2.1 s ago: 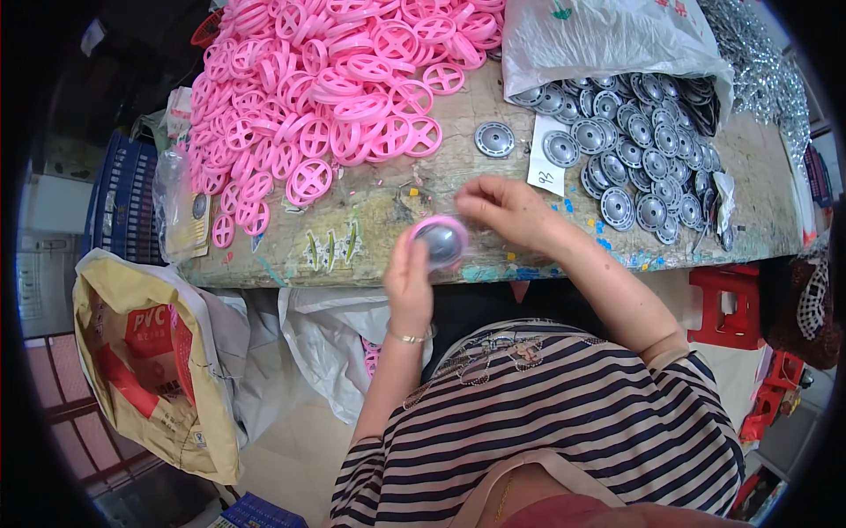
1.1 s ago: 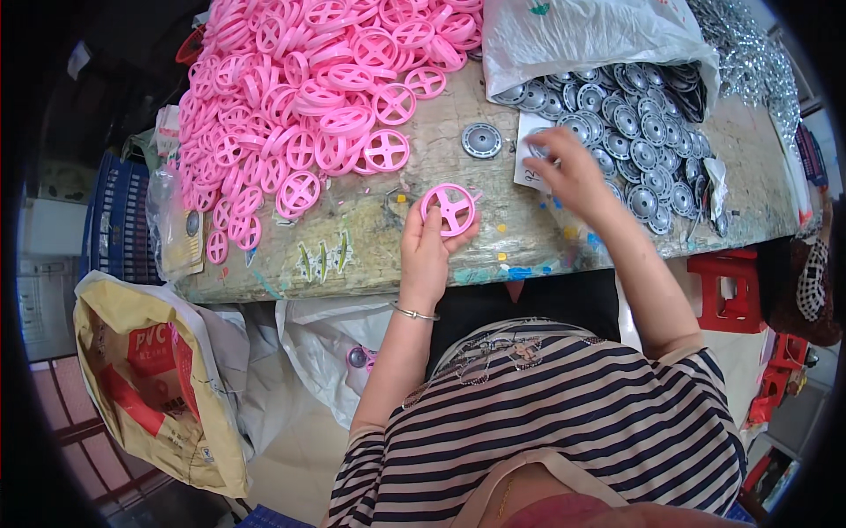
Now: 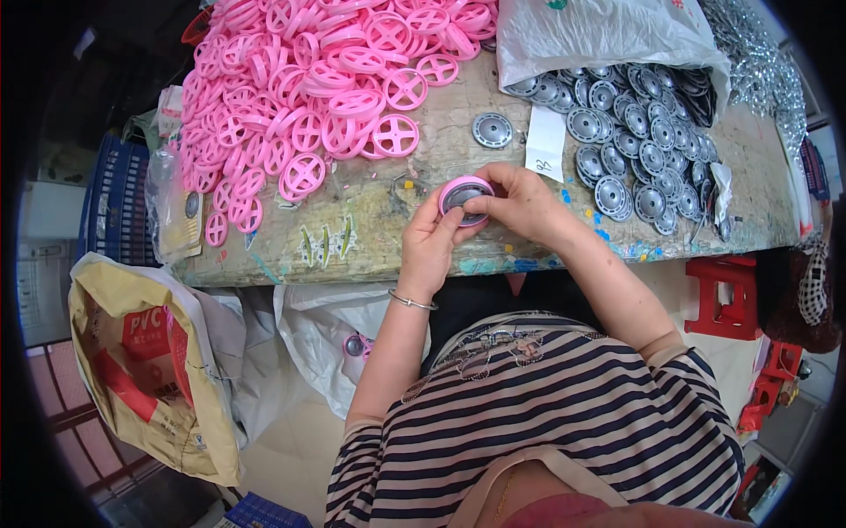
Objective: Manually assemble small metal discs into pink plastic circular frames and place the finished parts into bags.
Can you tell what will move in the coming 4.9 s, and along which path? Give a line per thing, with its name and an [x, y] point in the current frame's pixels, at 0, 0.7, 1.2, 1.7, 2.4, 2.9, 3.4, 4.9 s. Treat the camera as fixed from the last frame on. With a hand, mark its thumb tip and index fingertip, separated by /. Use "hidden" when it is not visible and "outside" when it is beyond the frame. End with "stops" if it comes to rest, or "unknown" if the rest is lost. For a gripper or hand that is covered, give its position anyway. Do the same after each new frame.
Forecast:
pink plastic wheel frame: [465, 201] [358, 324] hidden hidden hidden hidden hidden hidden
gray metal disc: [465, 203] [359, 325] hidden hidden hidden hidden hidden hidden
pink plastic wheel frame: [395, 135] [395, 135] [408, 202] [445, 196] [448, 204] [433, 235] hidden hidden
gray metal disc: [492, 129] [492, 129] [492, 129] [493, 130] [451, 206] [437, 237] hidden hidden
pile of pink plastic wheel frames: [317, 77] [317, 77] [317, 77] [317, 77] [317, 77] [317, 77] [317, 77] [325, 55]
left hand: [458, 211]/[458, 182] [345, 323]/[347, 309] [405, 224]/[398, 199] [429, 202]/[437, 183] [442, 210]/[442, 184] [414, 238]/[415, 219] [313, 316]/[296, 302] [401, 109]/[376, 91]
right hand: [467, 206]/[465, 189] [417, 163]/[414, 145] [428, 212]/[429, 197] [490, 135]/[502, 113] [457, 207]/[456, 195] [443, 221]/[446, 215] [458, 130]/[461, 121] [438, 42]/[442, 25]

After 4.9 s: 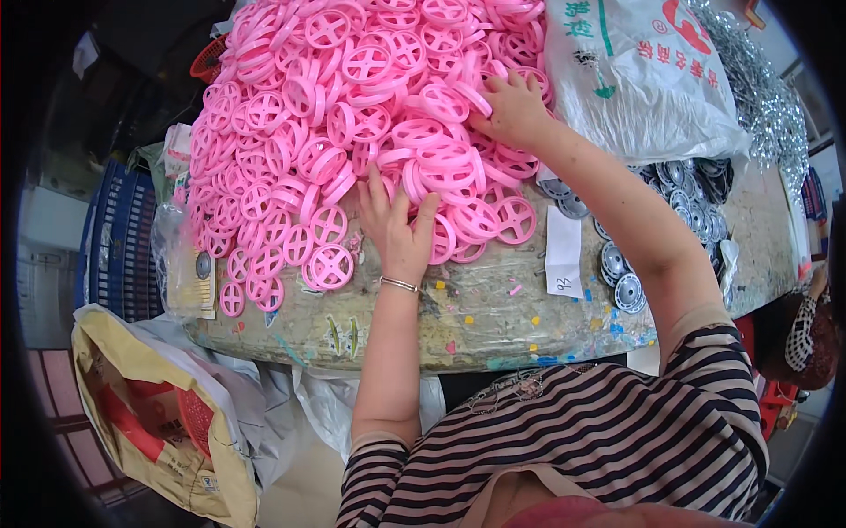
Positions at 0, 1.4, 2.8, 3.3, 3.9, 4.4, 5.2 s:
pink plastic wheel frame: hidden [520, 294] [411, 367] hidden hidden hidden hidden
gray metal disc: hidden [573, 195] [411, 370] hidden hidden hidden hidden
pink plastic wheel frame: hidden [524, 220] [524, 221] [525, 269] [515, 294] [518, 293] [522, 294]
gray metal disc: hidden [563, 191] [563, 191] [563, 191] [556, 189] [525, 297] [526, 305]
left hand: [435, 200]/[408, 175] [509, 295]/[514, 277] [386, 366]/[391, 349] [410, 371]/[407, 350] [495, 299]/[501, 279] [512, 303]/[508, 273] [506, 303]/[508, 276]
right hand: [471, 117]/[474, 96] [572, 210]/[585, 178] [523, 253]/[533, 212] [523, 290]/[530, 238] [552, 195]/[567, 171] [529, 297]/[526, 264] [528, 300]/[519, 290]

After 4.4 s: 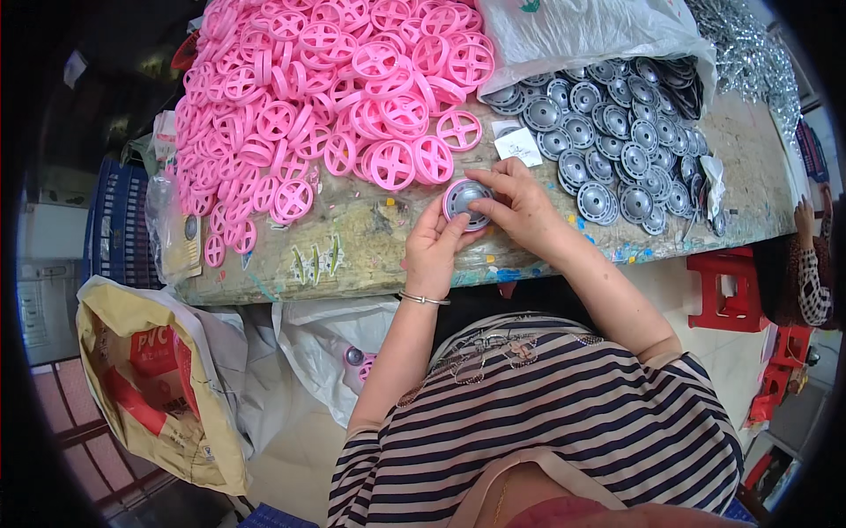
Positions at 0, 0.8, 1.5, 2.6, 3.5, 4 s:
pink plastic wheel frame: [467, 205] [470, 204] [458, 228] hidden hidden hidden
gray metal disc: [469, 203] [470, 211] [456, 235] hidden hidden hidden
pink plastic wheel frame: [459, 129] [459, 129] [459, 129] [450, 215] [449, 216] [442, 219]
left hand: [462, 217]/[458, 189] [455, 215]/[457, 190] [463, 227]/[458, 204] [441, 220]/[437, 196] [434, 211]/[436, 198] [441, 213]/[437, 202]
right hand: [477, 207]/[469, 174] [474, 207]/[466, 201] [457, 230]/[447, 222] [499, 183]/[499, 176] [475, 204]/[460, 187] [479, 208]/[466, 185]

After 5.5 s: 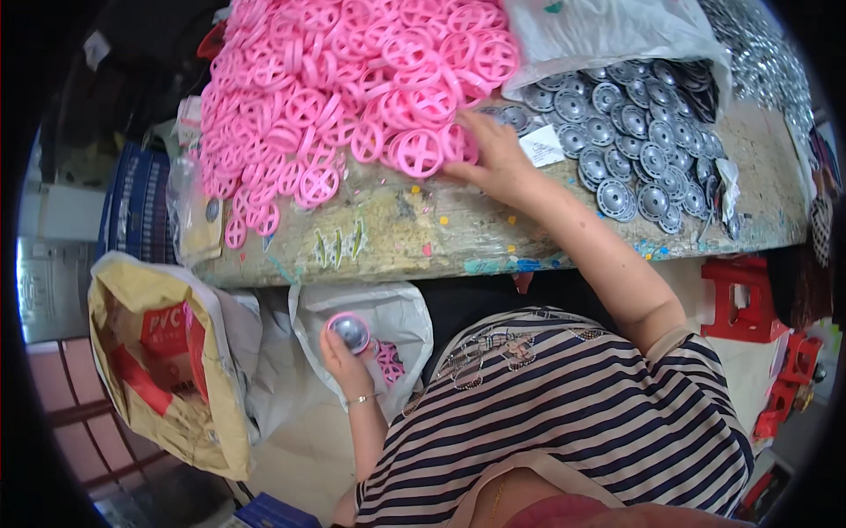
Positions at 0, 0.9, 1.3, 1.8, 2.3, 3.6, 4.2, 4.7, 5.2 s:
pink plastic wheel frame: [457, 145] [459, 143] [468, 147] [455, 203] [455, 203] hidden hidden hidden hidden
gray metal disc: hidden hidden hidden [488, 120] [471, 175] hidden hidden hidden hidden
pink plastic wheel frame: hidden hidden hidden [455, 146] [455, 146] [464, 210] [478, 200] [482, 200] [481, 210]
gray metal disc: hidden hidden hidden hidden [516, 119] [516, 119] [529, 96] [482, 201] [483, 213]
left hand: [331, 327]/[338, 315] [336, 339]/[334, 328] [380, 286]/[372, 263] [452, 205]/[449, 191] [455, 214]/[448, 191] [445, 233]/[442, 209] [464, 206]/[469, 190] [473, 214]/[473, 188] [466, 213]/[472, 194]
right hand: [450, 169]/[462, 114] [452, 160]/[462, 107] [460, 179]/[466, 121] [482, 141]/[484, 113] [479, 171]/[470, 157] [471, 226]/[465, 170] [529, 114]/[525, 99] [492, 202]/[483, 176] [486, 207]/[484, 198]

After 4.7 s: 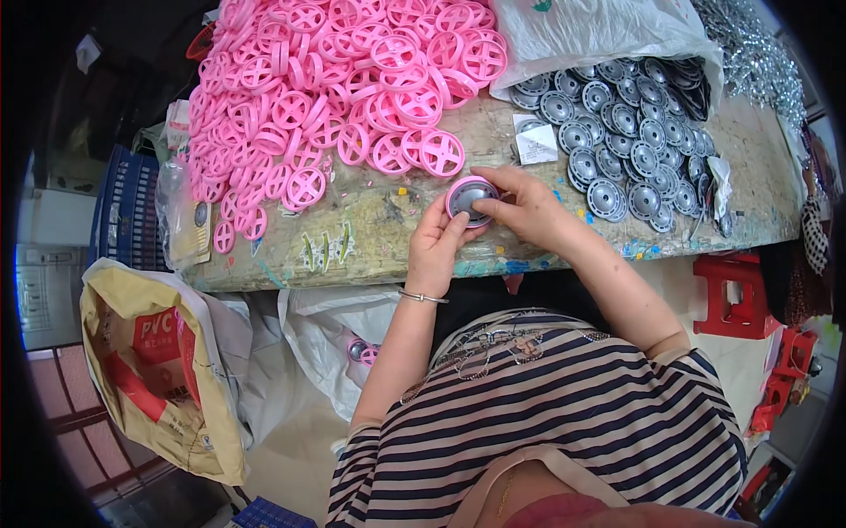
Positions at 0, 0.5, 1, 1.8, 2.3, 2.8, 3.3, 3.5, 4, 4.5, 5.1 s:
pink plastic wheel frame: [472, 201] [471, 211] [347, 338] hidden hidden hidden hidden hidden hidden hidden hidden
gray metal disc: [472, 202] [472, 214] [348, 339] hidden hidden hidden hidden hidden hidden hidden hidden
pink plastic wheel frame: [440, 152] [440, 152] [442, 152] [467, 203] [463, 202] [468, 207] [366, 347] hidden hidden hidden hidden
gray metal disc: [556, 107] [556, 107] [556, 107] [558, 105] [479, 189] [467, 208] [366, 348] hidden hidden hidden hidden
pink plastic wheel frame: hidden hidden hidden [430, 147] [430, 147] [430, 147] [432, 140] [448, 140] [456, 204] [463, 195] [471, 200]
gray metal disc: hidden hidden hidden hidden hidden hidden hidden hidden hidden [561, 96] [474, 203]
left hand: [463, 215]/[463, 188] [456, 214]/[461, 195] [334, 333]/[332, 321] [448, 206]/[455, 189] [454, 212]/[453, 188] [453, 216]/[454, 192] [340, 337]/[336, 330] [362, 302]/[359, 289] [442, 205]/[446, 183] [457, 212]/[458, 190] [473, 222]/[448, 181]
right hand: [482, 202]/[472, 176] [476, 208]/[473, 199] [437, 180]/[446, 128] [552, 110]/[567, 85] [491, 190]/[480, 161] [471, 211]/[466, 194] [439, 156]/[450, 146] [458, 159]/[465, 158] [544, 127]/[546, 117] [550, 105]/[560, 86] [475, 205]/[470, 179]

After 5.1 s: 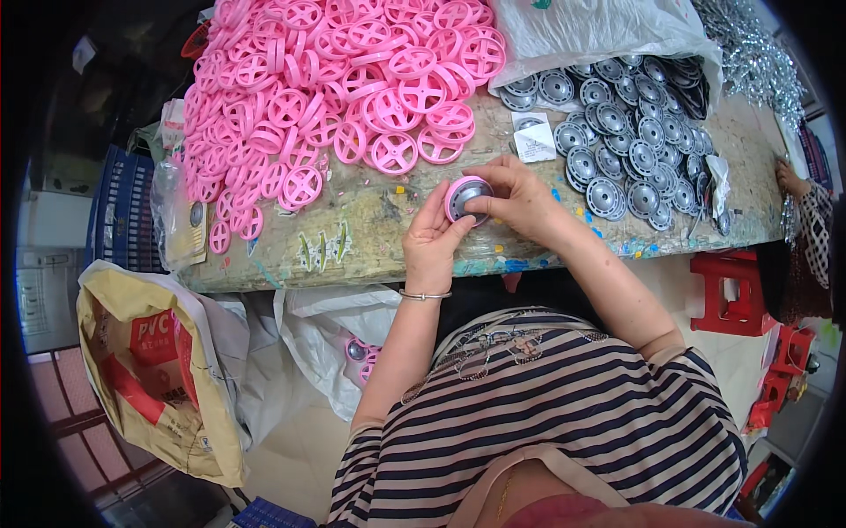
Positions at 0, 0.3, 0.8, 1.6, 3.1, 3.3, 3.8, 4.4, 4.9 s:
pink plastic wheel frame: [468, 199] [463, 204] [344, 337] hidden hidden hidden hidden hidden hidden
gray metal disc: [471, 202] [464, 205] [342, 338] hidden hidden hidden hidden hidden hidden
pink plastic wheel frame: [449, 120] [449, 120] [449, 119] [472, 200] [480, 197] [476, 197] [465, 217] [335, 335] hidden
gray metal disc: [555, 87] [555, 87] [555, 87] [555, 85] [481, 204] [475, 205] [465, 223] [340, 336] hidden
pink plastic wheel frame: hidden hidden hidden [427, 194] [427, 194] [427, 194] [427, 194] [420, 190] [444, 230]
left hand: [470, 221]/[444, 180] [458, 214]/[446, 182] [323, 327]/[322, 313] [463, 203]/[470, 190] [471, 208]/[471, 179] [488, 222]/[467, 177] [480, 215]/[474, 190] [327, 332]/[326, 318] [434, 225]/[423, 201]
right hand: [472, 204]/[466, 178] [466, 207]/[464, 189] [459, 129]/[459, 116] [540, 107]/[542, 81] [486, 197]/[481, 188] [482, 203]/[476, 194] [469, 213]/[460, 204] [432, 210]/[432, 193] [465, 207]/[465, 213]

